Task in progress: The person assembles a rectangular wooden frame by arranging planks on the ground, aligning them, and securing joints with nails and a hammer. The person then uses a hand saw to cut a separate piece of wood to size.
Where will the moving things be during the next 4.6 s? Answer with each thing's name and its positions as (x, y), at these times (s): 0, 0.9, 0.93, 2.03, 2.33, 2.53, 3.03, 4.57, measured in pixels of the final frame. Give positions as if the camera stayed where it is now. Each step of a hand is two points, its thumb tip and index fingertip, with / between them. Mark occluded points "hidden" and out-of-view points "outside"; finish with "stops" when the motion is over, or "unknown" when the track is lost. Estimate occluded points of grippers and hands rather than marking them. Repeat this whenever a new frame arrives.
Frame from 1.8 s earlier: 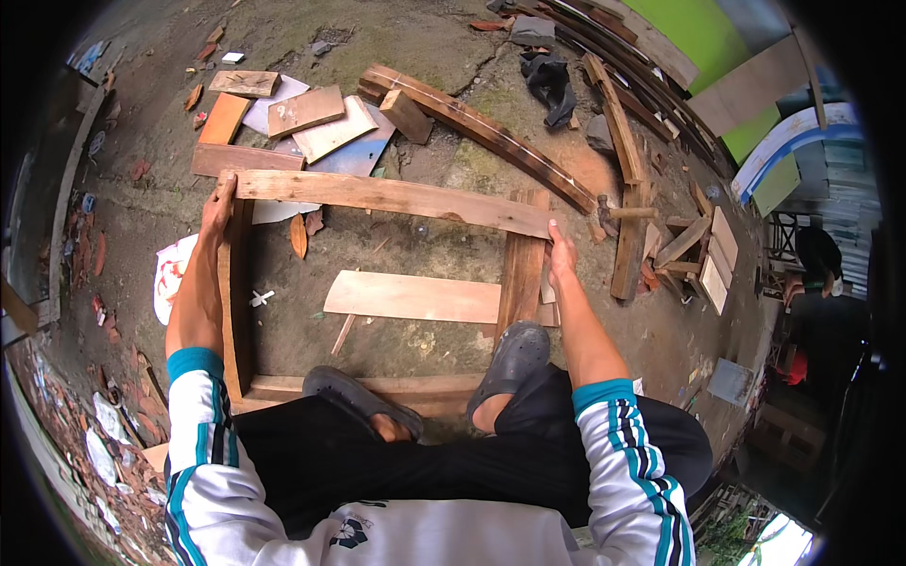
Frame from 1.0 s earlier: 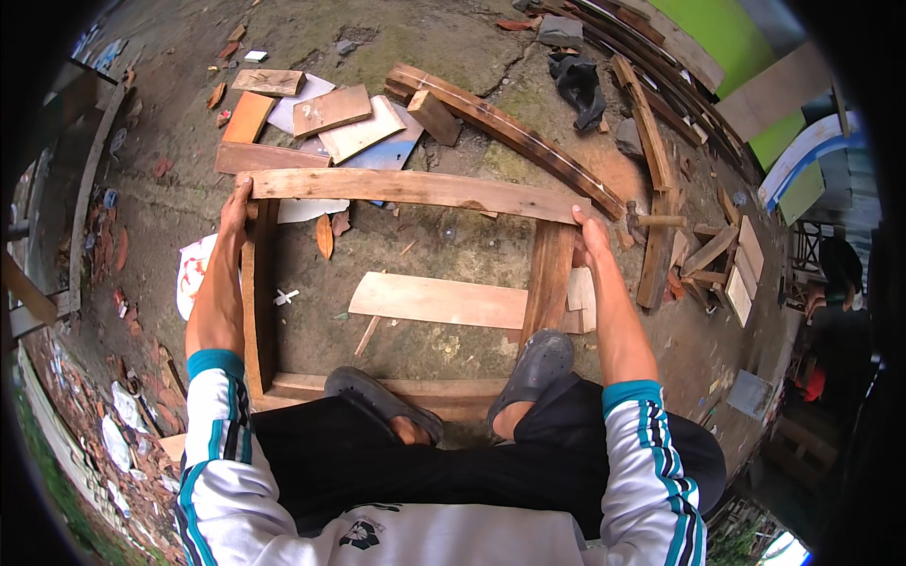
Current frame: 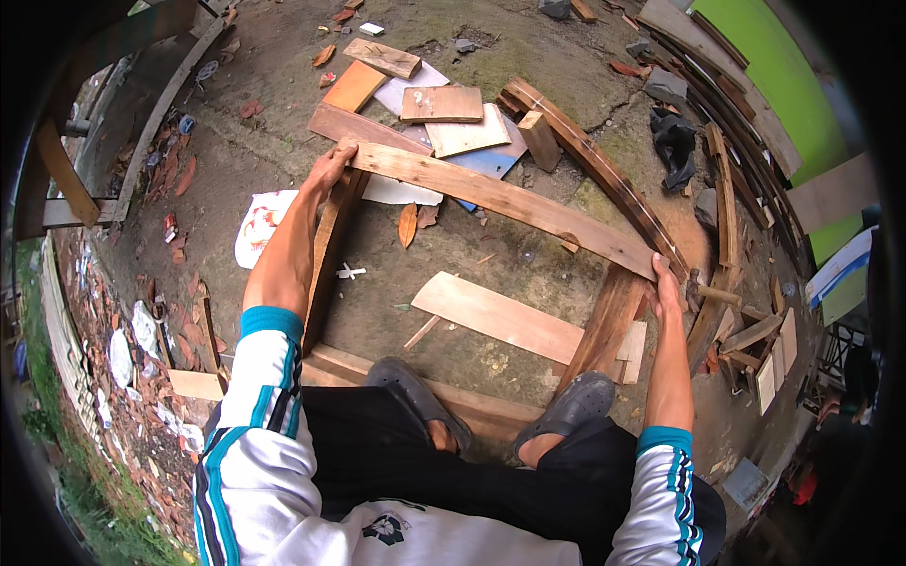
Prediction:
left hand: (354, 145)/(346, 150) (349, 150)/(341, 155) (351, 149)/(343, 154) (349, 140)/(336, 149) (353, 144)/(352, 153) (349, 144)/(348, 156) (351, 147)/(344, 160) (449, 166)/(420, 133)
right hand: (655, 254)/(650, 258) (659, 257)/(644, 257) (659, 258)/(645, 258) (657, 257)/(643, 262) (664, 262)/(647, 268) (665, 258)/(647, 265) (667, 256)/(646, 257) (533, 230)/(538, 193)

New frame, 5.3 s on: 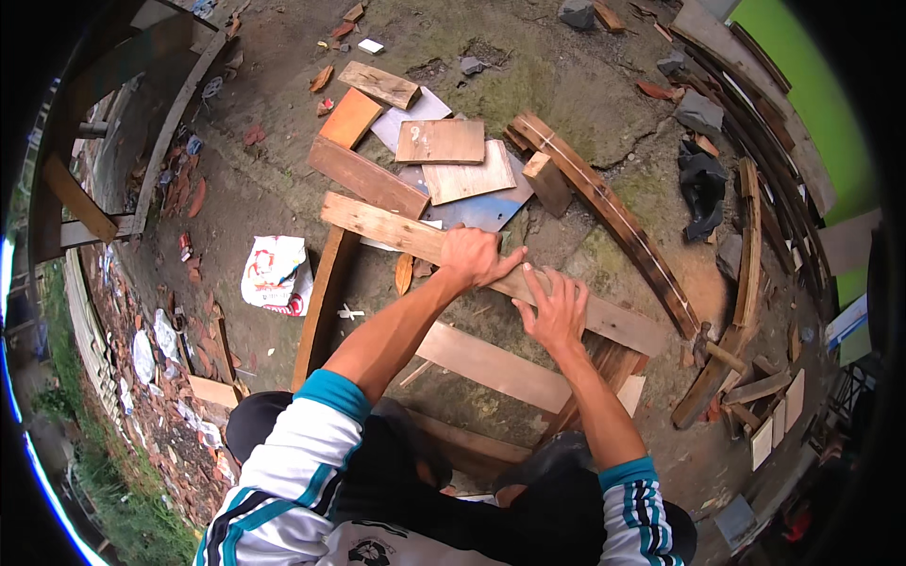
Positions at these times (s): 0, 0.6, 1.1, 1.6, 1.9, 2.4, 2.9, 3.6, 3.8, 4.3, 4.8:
long pale wooden plank: (493, 269) (492, 271) (512, 273) (519, 265) (519, 260) (519, 259) (508, 253) (504, 252) (504, 251) (512, 253) (513, 254)
left hand: (527, 253)/(489, 254) (515, 253)/(484, 257) (506, 239)/(478, 241) (508, 232)/(478, 230) (507, 229)/(477, 226) (503, 225)/(474, 221) (506, 229)/(474, 225) (340, 177)/(329, 182) (342, 174)/(334, 181) (342, 172)/(335, 180) (360, 167)/(334, 157)
right hand: (521, 302)/(531, 266) (510, 301)/(523, 264) (519, 299)/(538, 261) (655, 321)/(649, 319) (650, 309)/(637, 311) (646, 310)/(644, 321) (643, 305)/(650, 305) (657, 314)/(657, 309) (662, 316)/(660, 310) (658, 314)/(660, 310) (650, 307)/(652, 304)

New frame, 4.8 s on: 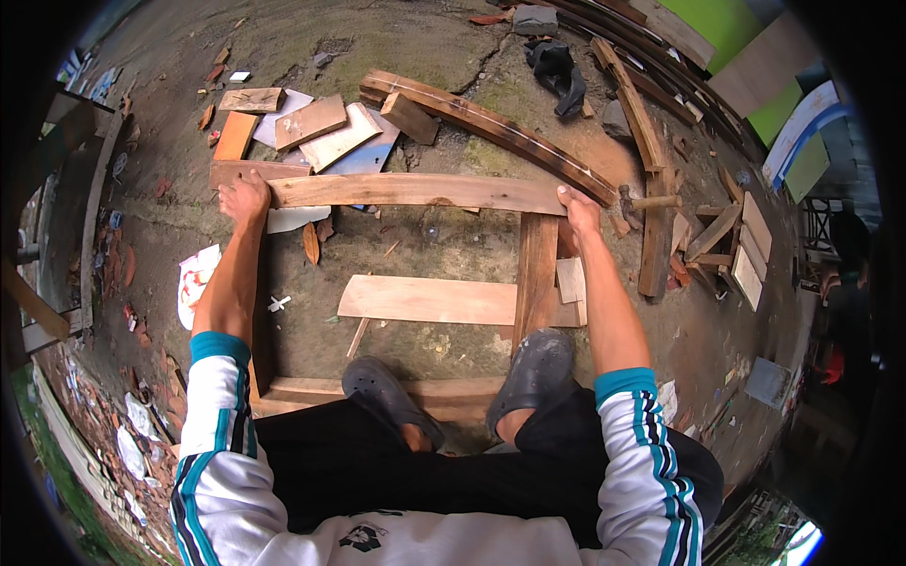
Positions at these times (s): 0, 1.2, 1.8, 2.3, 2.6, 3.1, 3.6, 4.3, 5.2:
long pale wooden plank: (405, 190) (430, 191) (435, 192) (433, 191) (435, 189) (445, 187) (429, 195) (407, 193) (411, 189)
left hand: (256, 171)/(234, 173) (544, 190)/(513, 188) (534, 195)/(510, 195) (537, 206)/(518, 202) (535, 205)/(518, 200) (536, 201)/(519, 195) (540, 197)/(517, 194) (539, 221)/(538, 185) (546, 217)/(538, 184)
right hand: (557, 188)/(561, 189) (549, 195)/(550, 193) (572, 160)/(571, 161) (595, 118)/(598, 116) (593, 121)/(594, 126) (595, 121)/(596, 119) (567, 190)/(563, 184) (558, 199)/(563, 198) (555, 198)/(562, 199)

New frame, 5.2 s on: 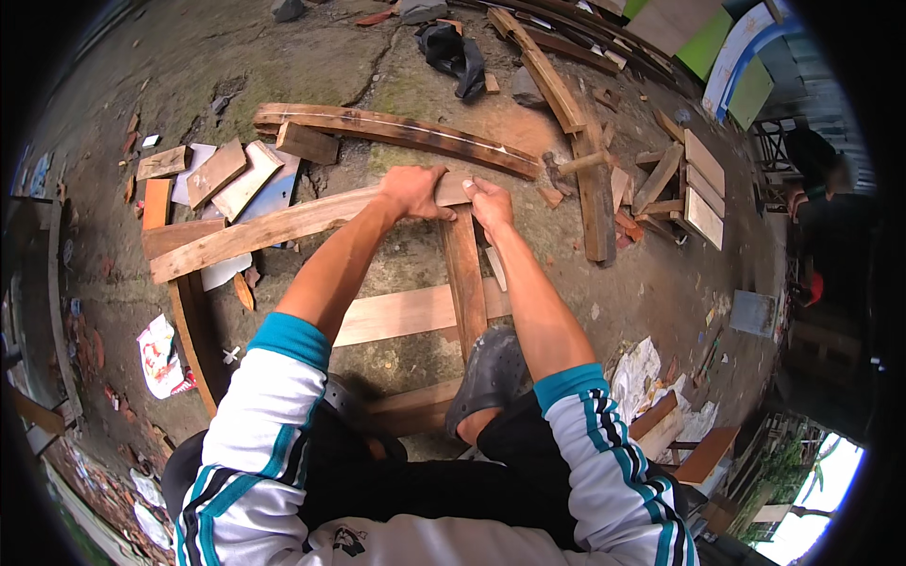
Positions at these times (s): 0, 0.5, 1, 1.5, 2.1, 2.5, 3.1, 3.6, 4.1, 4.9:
left hand: (450, 208)/(437, 175) (449, 174)/(434, 179) (447, 183)/(432, 175) (383, 220)/(387, 173) (380, 220)/(391, 171) (382, 222)/(391, 173) (388, 224)/(394, 174) (211, 214)/(177, 216) (164, 263)/(171, 269) (169, 254)/(146, 254)

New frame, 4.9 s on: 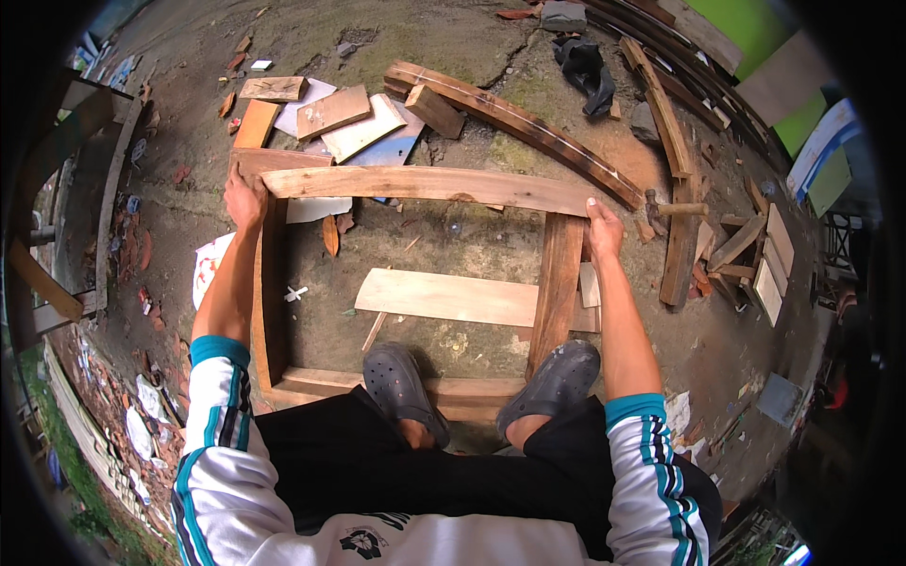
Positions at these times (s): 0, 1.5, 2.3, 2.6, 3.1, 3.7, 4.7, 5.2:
long pale wooden plank: (425, 183) (432, 188) (441, 188) (445, 186) (439, 185) (433, 186) stops
left hand: (261, 174)/(236, 167) (534, 185)/(495, 181) (532, 183)/(495, 180) (532, 184)/(495, 181) (536, 184)/(496, 181) (537, 185)/(494, 185) (536, 190)/(500, 191) (536, 192)/(501, 193)
right hand: (589, 200)/(590, 201) (583, 213)/(581, 214) (538, 211)/(534, 205) (541, 207)/(535, 198) (543, 205)/(538, 192) (546, 242)/(541, 236) (549, 213)/(540, 201) (543, 224)/(539, 212)

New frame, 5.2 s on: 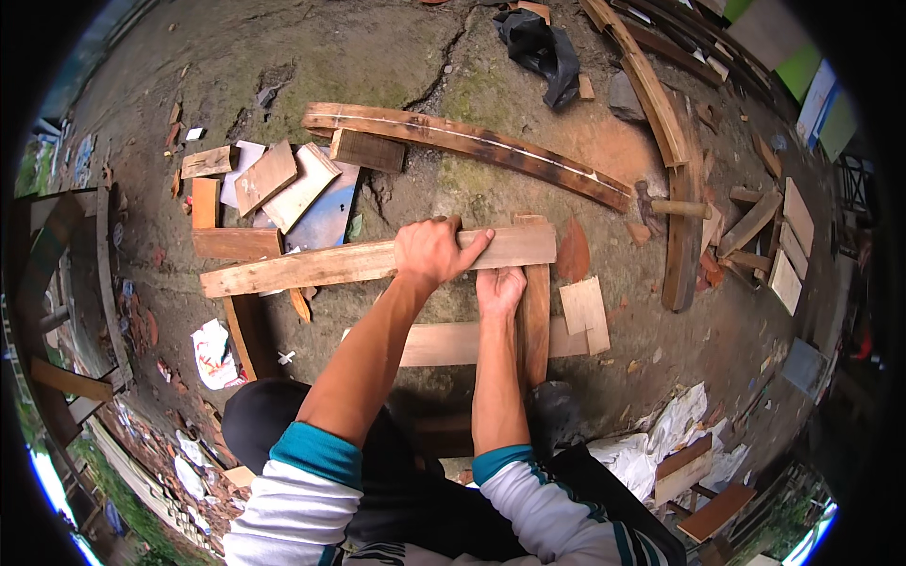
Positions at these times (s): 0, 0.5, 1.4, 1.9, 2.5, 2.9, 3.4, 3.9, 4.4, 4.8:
small metal nail: hidden hidden (517, 276) (515, 271) (511, 265) (513, 260) (515, 253) hidden hidden hidden
left hand: (491, 236)/(455, 238) (494, 234)/(457, 236) (489, 233)/(453, 236) (493, 233)/(456, 236) (491, 232)/(454, 235) (493, 231)/(456, 232) (487, 226)/(450, 224) stops
right hand: (516, 250)/(510, 236) (519, 253)/(511, 244) (522, 285)/(517, 282) (521, 236)/(511, 220) (517, 268)/(512, 264) (514, 245)/(508, 229) (519, 259)/(516, 259) (527, 269)/(523, 267) (527, 256)/(520, 256) (533, 262)/(527, 258)

